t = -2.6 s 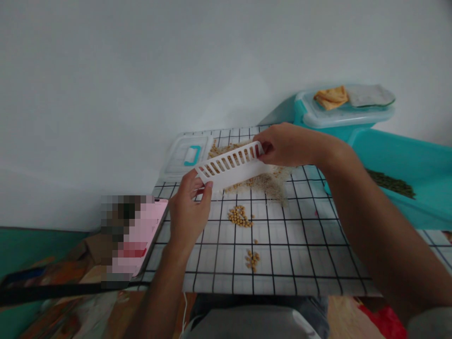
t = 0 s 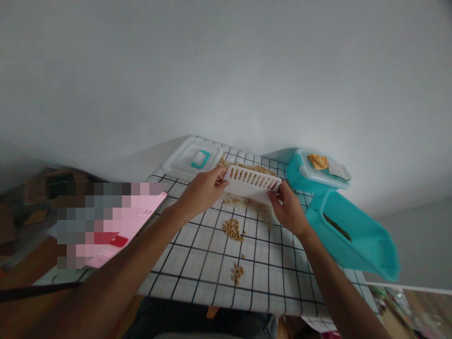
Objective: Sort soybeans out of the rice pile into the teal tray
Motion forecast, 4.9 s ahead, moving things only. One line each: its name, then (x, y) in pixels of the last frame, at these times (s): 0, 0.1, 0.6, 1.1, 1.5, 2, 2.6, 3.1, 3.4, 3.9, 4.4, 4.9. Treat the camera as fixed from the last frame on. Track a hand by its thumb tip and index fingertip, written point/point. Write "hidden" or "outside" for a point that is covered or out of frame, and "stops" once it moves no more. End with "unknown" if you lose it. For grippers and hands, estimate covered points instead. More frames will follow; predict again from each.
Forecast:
white slotted plastic divider: (252, 184) (252, 185) (254, 187) (252, 189) (252, 188) (252, 190) (251, 191) (251, 193) stops
left hand: (228, 183)/(231, 178) (228, 184)/(231, 179) (228, 185)/(232, 181) (228, 187)/(230, 183) (228, 187)/(231, 181) (227, 189)/(231, 182) (227, 190)/(230, 184) (226, 192)/(228, 188) (226, 192)/(228, 187) (225, 193)/(227, 187) (224, 194)/(226, 189) (223, 196)/(225, 190)
right hand: (269, 193)/(267, 187) (270, 194)/(268, 187) (272, 197)/(269, 190) (271, 198)/(268, 190) (270, 198)/(268, 190) (270, 200)/(267, 190) (269, 200)/(267, 192) (269, 203)/(266, 194) (269, 202)/(266, 196) (268, 203)/(265, 195) stops

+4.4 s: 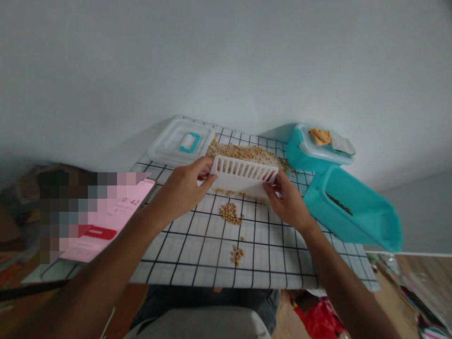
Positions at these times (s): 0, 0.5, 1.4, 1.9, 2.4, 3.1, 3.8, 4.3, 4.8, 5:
white slotted plastic divider: (243, 175) (243, 177) (243, 180) (243, 179) (243, 181) (242, 185) (242, 188) (240, 191) stops
left hand: (216, 178)/(218, 172) (216, 179)/(217, 173) (216, 182)/(218, 176) (217, 182)/(217, 175) (216, 184)/(217, 177) (214, 188)/(215, 182) (213, 193)/(213, 186) (211, 196)/(209, 190) (210, 199)/(208, 192) (209, 200)/(207, 194)
right hand: (265, 185)/(261, 178) (265, 187)/(261, 178) (266, 190)/(262, 182) (266, 190)/(261, 182) (265, 192)/(260, 183) (265, 196)/(259, 186) (265, 200)/(261, 191) (264, 200)/(259, 190) stops

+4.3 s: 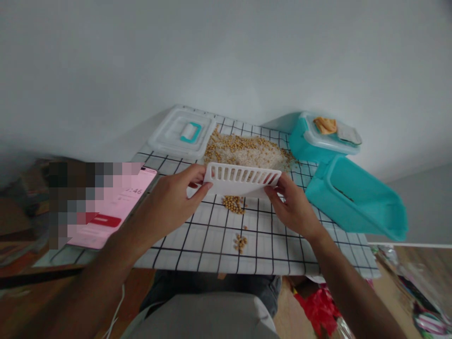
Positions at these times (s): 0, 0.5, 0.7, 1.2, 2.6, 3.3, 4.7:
white slotted plastic divider: (242, 180) (239, 180) (239, 181) (240, 182) (239, 183) (239, 184) (241, 161)
left hand: (213, 185)/(211, 179) (212, 188)/(210, 181) (211, 189)/(209, 183) (211, 190)/(209, 185) (209, 191)/(208, 185) (208, 193)/(206, 186) (214, 166)/(214, 160)
right hand: (267, 189)/(262, 179) (266, 187)/(261, 179) (266, 187)/(260, 178) (266, 189)/(260, 179) (265, 189)/(259, 180) (265, 190)/(259, 182) (264, 171)/(260, 163)

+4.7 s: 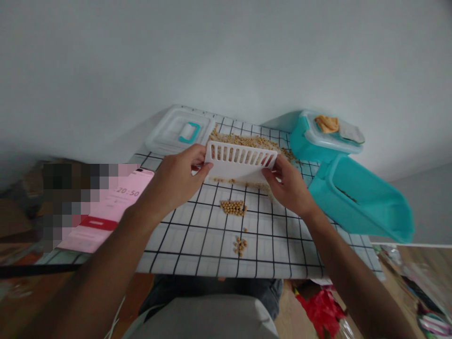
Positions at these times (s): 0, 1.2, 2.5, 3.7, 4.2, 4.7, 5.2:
white slotted plastic divider: (240, 162) (238, 167) (237, 170) (236, 182) (236, 186) (236, 185) (236, 182)
left hand: (213, 167)/(213, 161) (211, 174)/(210, 166) (209, 176)/(208, 169) (205, 189)/(204, 183) (202, 194)/(201, 188) (202, 192)/(200, 186) (205, 190)/(205, 182)
right hand: (264, 172)/(260, 163) (263, 176)/(259, 168) (261, 178)/(257, 169) (263, 190)/(257, 181) stops

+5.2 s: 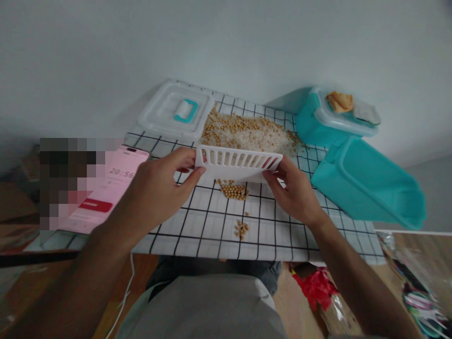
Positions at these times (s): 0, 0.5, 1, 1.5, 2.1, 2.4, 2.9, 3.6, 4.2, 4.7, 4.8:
white slotted plastic divider: (237, 164) (273, 171) (283, 174) (288, 177) (290, 178) (292, 180) (296, 186) (290, 178) (299, 183) (267, 172) (260, 172)
left hand: (204, 172)/(203, 164) (213, 168)/(216, 154) (198, 185)/(200, 175) (198, 192)/(201, 180) (194, 195)/(195, 185) (190, 197)/(192, 186) (189, 199)/(192, 188) (186, 202)/(190, 191) (186, 203)/(190, 192) (185, 185)/(186, 171) (199, 181)/(196, 157)
right hand: (266, 174)/(261, 165) (293, 184)/(292, 175) (298, 186)/(300, 178) (301, 189)/(304, 180) (302, 188)/(304, 181) (304, 193)/(306, 184) (306, 197)/(309, 189) (302, 193)/(307, 187) (309, 197)/(314, 189) (286, 186)/(287, 178) (280, 185)/(281, 176)

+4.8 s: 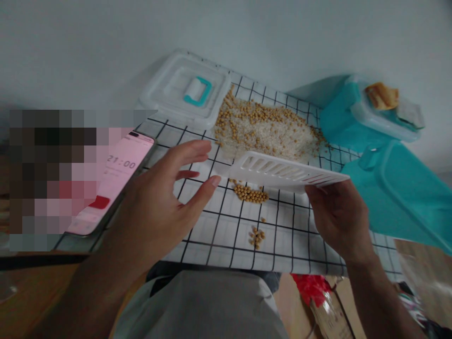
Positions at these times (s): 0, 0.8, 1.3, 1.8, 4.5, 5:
white slotted plastic divider: (283, 172) (273, 178) (317, 181) hidden (348, 269) (337, 280)
open teal tray with beans: (401, 193) (401, 193) (401, 193) (401, 193) (239, 320) (238, 306)
left hand: (217, 181)/(215, 150) (221, 178)/(226, 166) (257, 169)/(269, 154) outside/(444, 125) (188, 317)/(197, 291) (190, 294)/(197, 278)
right hand: (307, 190)/(308, 180) (301, 192)/(299, 185) (332, 208)/(339, 186) unknown

